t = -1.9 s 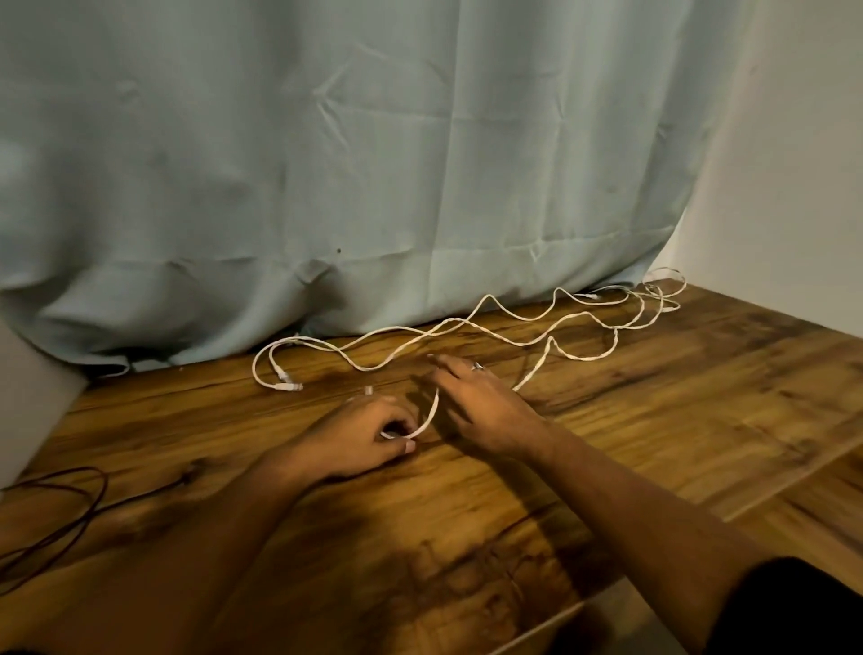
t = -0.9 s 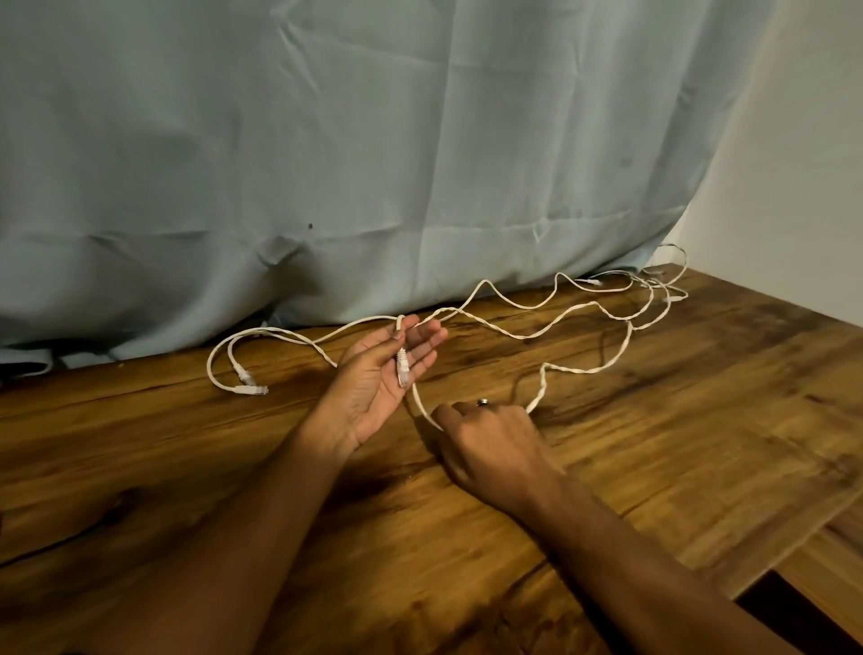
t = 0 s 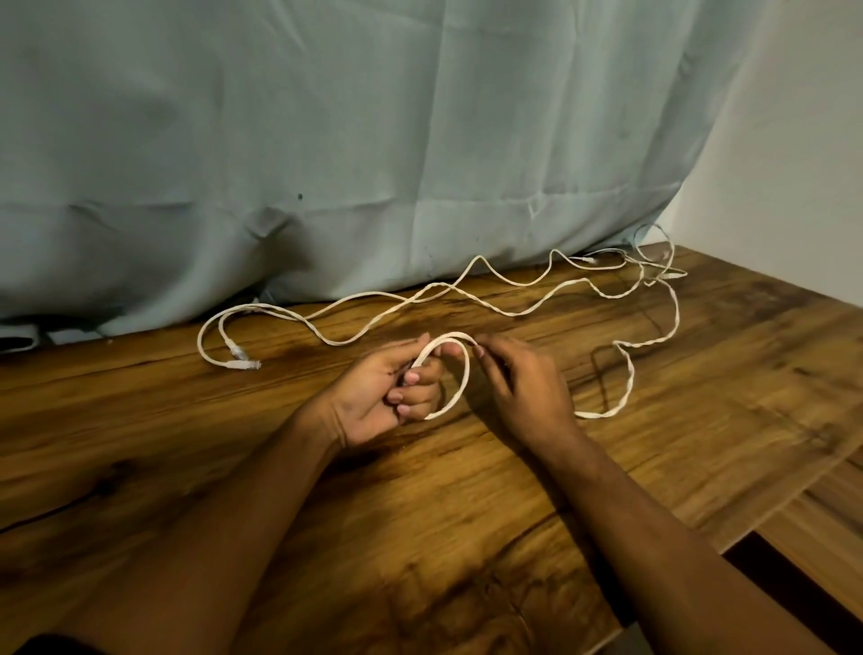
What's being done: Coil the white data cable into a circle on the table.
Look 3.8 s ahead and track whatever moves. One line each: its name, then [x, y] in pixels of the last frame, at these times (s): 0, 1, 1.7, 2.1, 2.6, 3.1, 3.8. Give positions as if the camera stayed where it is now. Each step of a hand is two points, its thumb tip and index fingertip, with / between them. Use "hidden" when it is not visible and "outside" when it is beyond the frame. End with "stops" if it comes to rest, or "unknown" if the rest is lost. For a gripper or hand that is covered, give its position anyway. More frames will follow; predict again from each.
white data cable: [448, 367] [402, 373] [432, 370] [435, 373] [384, 359] [416, 360] [429, 372]
left hand: [433, 342]/[458, 356] [402, 325]/[415, 330] [432, 352]/[444, 378] [432, 343]/[434, 362] [378, 304]/[388, 314] [430, 357]/[427, 391] [436, 335]/[434, 354]
right hand: [479, 350]/[467, 344] [424, 430]/[417, 409] [457, 365]/[446, 340] [451, 360]/[443, 322] [424, 411]/[423, 402] [446, 376]/[444, 369] [472, 356]/[451, 308]

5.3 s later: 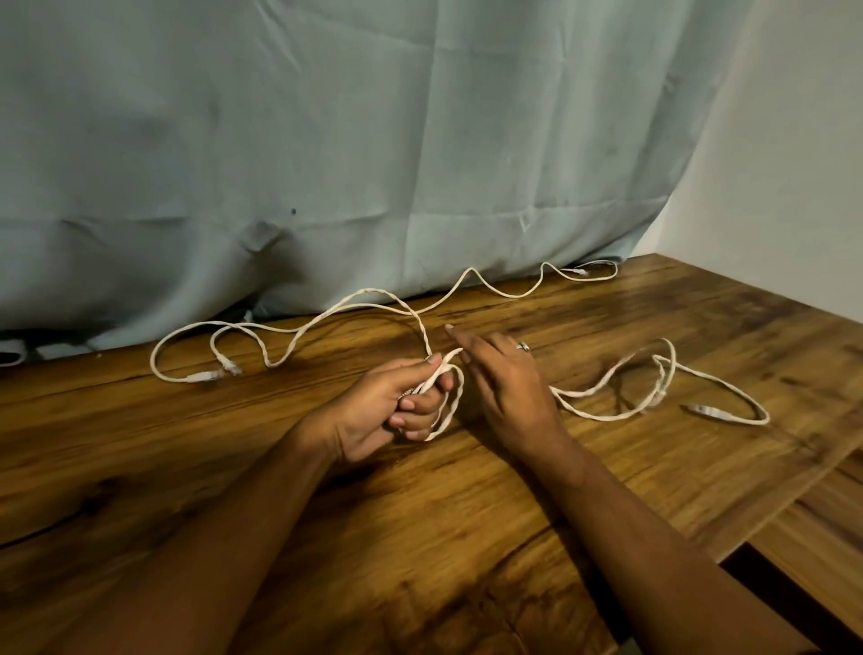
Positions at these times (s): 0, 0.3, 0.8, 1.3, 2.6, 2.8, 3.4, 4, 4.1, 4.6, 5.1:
white data cable: [442, 392] [440, 380] [382, 356] [391, 366] [388, 344] [350, 329] [369, 343] [376, 359] [379, 365] [392, 366] [379, 342]
left hand: [441, 357]/[449, 387] [425, 333]/[435, 359] [375, 306]/[394, 317] [405, 340]/[421, 363] [356, 306]/[345, 330] [317, 291]/[311, 314] [332, 308]/[325, 332] [360, 317]/[361, 355] [376, 336]/[392, 353] [383, 330]/[391, 357] [347, 299]/[354, 324]
right hand: [468, 357]/[451, 324] [462, 367]/[459, 367] [444, 406]/[425, 388] [426, 407]/[417, 393] [493, 363]/[501, 359] [492, 359]/[500, 360] [402, 333]/[401, 285] [382, 348]/[367, 354] [391, 353]/[382, 359] [397, 354]/[399, 358] [399, 341]/[391, 363]

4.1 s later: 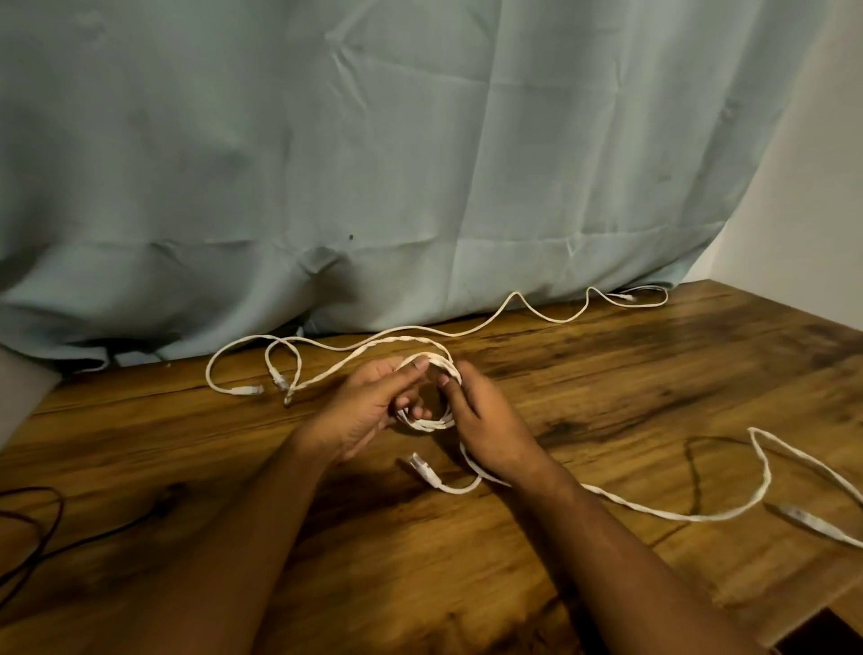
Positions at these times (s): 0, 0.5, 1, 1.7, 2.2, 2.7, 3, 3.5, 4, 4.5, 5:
white data cable: [429, 389] [442, 391] [431, 367] [378, 346] [402, 376] [431, 413] [437, 428] [421, 435] [440, 419] [434, 409] [435, 411]
left hand: [427, 360]/[442, 378] [434, 355]/[442, 382] [401, 323]/[408, 348] [347, 310]/[361, 321] [406, 337]/[417, 359] [435, 362]/[439, 398] [440, 379]/[444, 407] [437, 378]/[428, 413] [445, 389]/[438, 416] [445, 384]/[442, 404] [443, 364]/[448, 391]
right hand: [440, 377]/[430, 383] [446, 378]/[447, 381] [450, 366]/[440, 387] [454, 416]/[445, 392] [416, 413]/[431, 399] [445, 385]/[442, 367] [452, 380]/[438, 376] [434, 408]/[445, 412] [457, 394]/[467, 396] [446, 395]/[446, 364] [450, 396]/[461, 395]

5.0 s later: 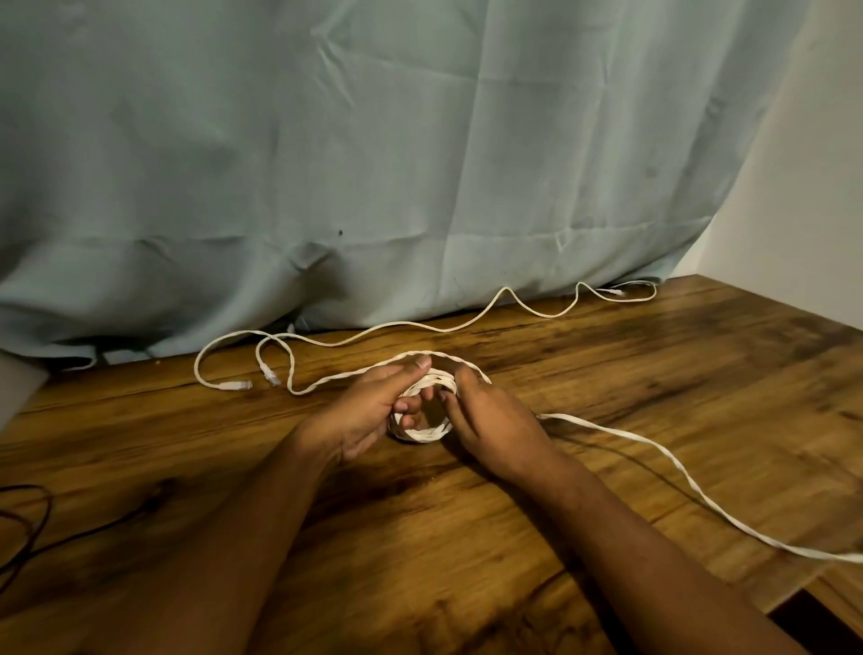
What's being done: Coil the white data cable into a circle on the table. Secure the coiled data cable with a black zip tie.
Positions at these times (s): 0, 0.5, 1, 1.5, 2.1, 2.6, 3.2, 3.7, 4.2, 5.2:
white data cable: [425, 405] [423, 398] [425, 399] [424, 407] [439, 398] [433, 405] [433, 405] [425, 402] [305, 424] [89, 425]
black zip tie: [76, 537] [76, 537] [76, 537] [76, 537] [76, 537] [76, 537] [76, 537] [76, 537] [76, 537] [177, 471]
left hand: [432, 358]/[437, 384] [418, 358]/[426, 382] [421, 354]/[430, 372] [410, 358]/[423, 387] [429, 380]/[417, 362] [422, 394]/[416, 375] [421, 397]/[419, 379] [418, 388]/[426, 406] [285, 386]/[304, 414] [56, 395]/[75, 417]
right hand: [440, 390]/[451, 388] [434, 387]/[439, 395] [435, 395]/[439, 373] [433, 396]/[446, 405] [452, 383]/[464, 390] [445, 397]/[461, 398] [448, 394]/[462, 391] [440, 388]/[444, 399] [313, 406]/[320, 410] [218, 475]/[210, 475]

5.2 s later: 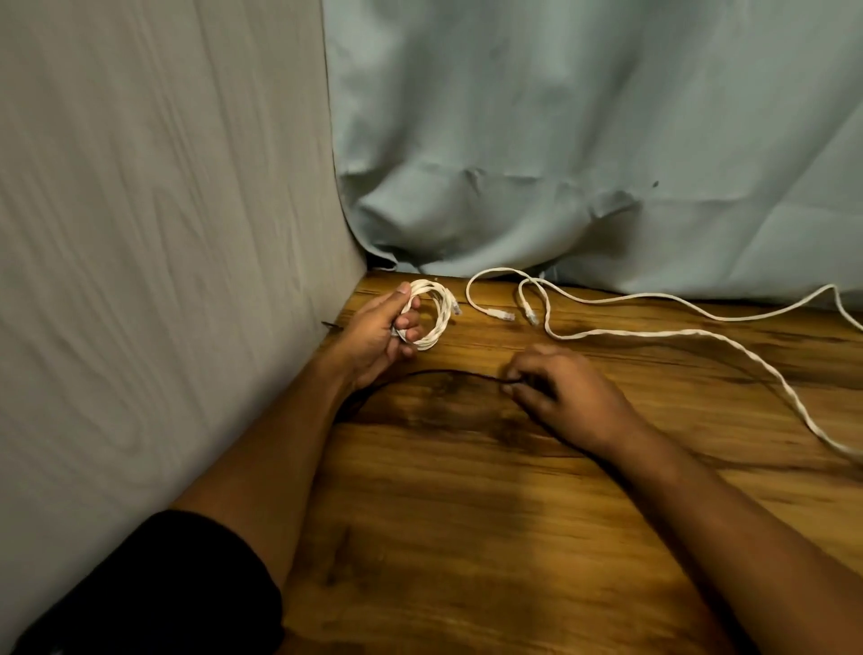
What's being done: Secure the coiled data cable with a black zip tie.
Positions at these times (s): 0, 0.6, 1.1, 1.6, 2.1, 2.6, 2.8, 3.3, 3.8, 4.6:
white data cable: [425, 315] [432, 312] [473, 309] [626, 309] [655, 339] [642, 339] [638, 344] [633, 345] [637, 353] [665, 370]
black zip tie: [445, 371] [447, 368] [542, 379] [629, 365] [619, 337] [615, 351] [594, 390] [598, 384] [645, 355] [671, 392]
left hand: [410, 286]/[420, 306] [417, 283]/[426, 304] [455, 283]/[465, 306] [601, 277]/[630, 301] [629, 303]/[643, 326] [627, 308]/[620, 341] [624, 314]/[615, 343] [613, 309]/[614, 342] [628, 322]/[622, 346] [675, 356]/[662, 347]
right hand: [507, 387]/[499, 385] [476, 369]/[476, 335] [573, 381]/[568, 384] [668, 381]/[690, 398] [663, 359]/[657, 357] [739, 352]/[719, 341] [742, 360]/[722, 333] [658, 411]/[641, 374] [761, 338]/[745, 326] [727, 346]/[724, 326]

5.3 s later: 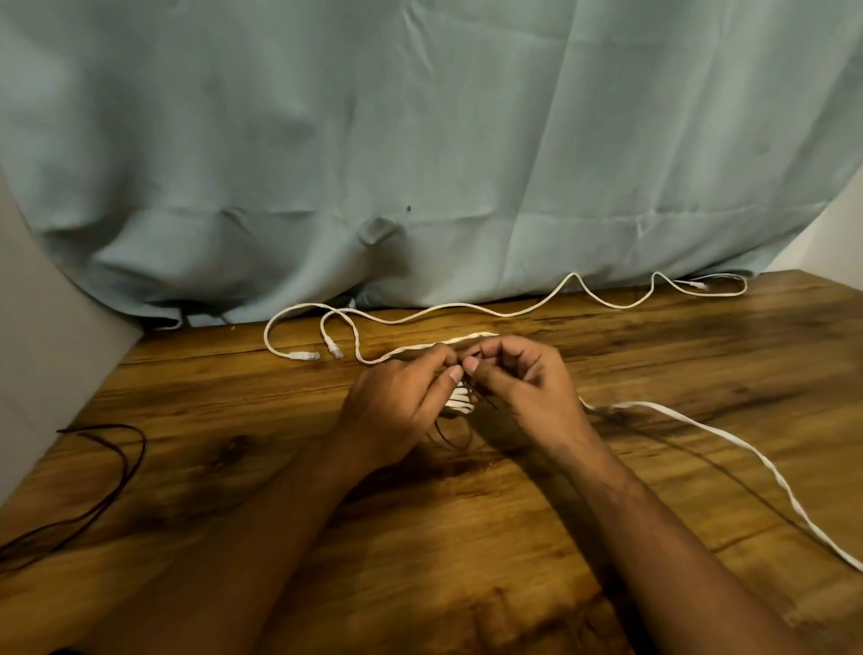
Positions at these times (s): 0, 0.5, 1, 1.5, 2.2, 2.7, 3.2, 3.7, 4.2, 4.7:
white data cable: [457, 398] [457, 396] [444, 399] [458, 399] [475, 407] [460, 406] [458, 397] [464, 407] stops
black zip tie: [456, 405] [469, 347] [471, 354] [500, 328] [503, 322] [448, 384] [446, 386] [482, 319] [480, 322] [475, 349]
left hand: [458, 369]/[460, 369] [449, 365]/[453, 388] [436, 350]/[450, 373] [447, 355]/[452, 383] [472, 367]/[477, 371] [446, 350]/[455, 383] [437, 343]/[452, 370] [452, 347]/[455, 376] [464, 365]/[467, 365] [458, 361]/[458, 381]
right hand: [468, 364]/[461, 360] [545, 318]/[546, 304] [458, 369]/[456, 372] [471, 354]/[477, 364] [471, 361]/[475, 369] [462, 366]/[451, 383] [455, 390]/[456, 364] [458, 355]/[457, 367] [468, 361]/[475, 355] [464, 359]/[468, 374]

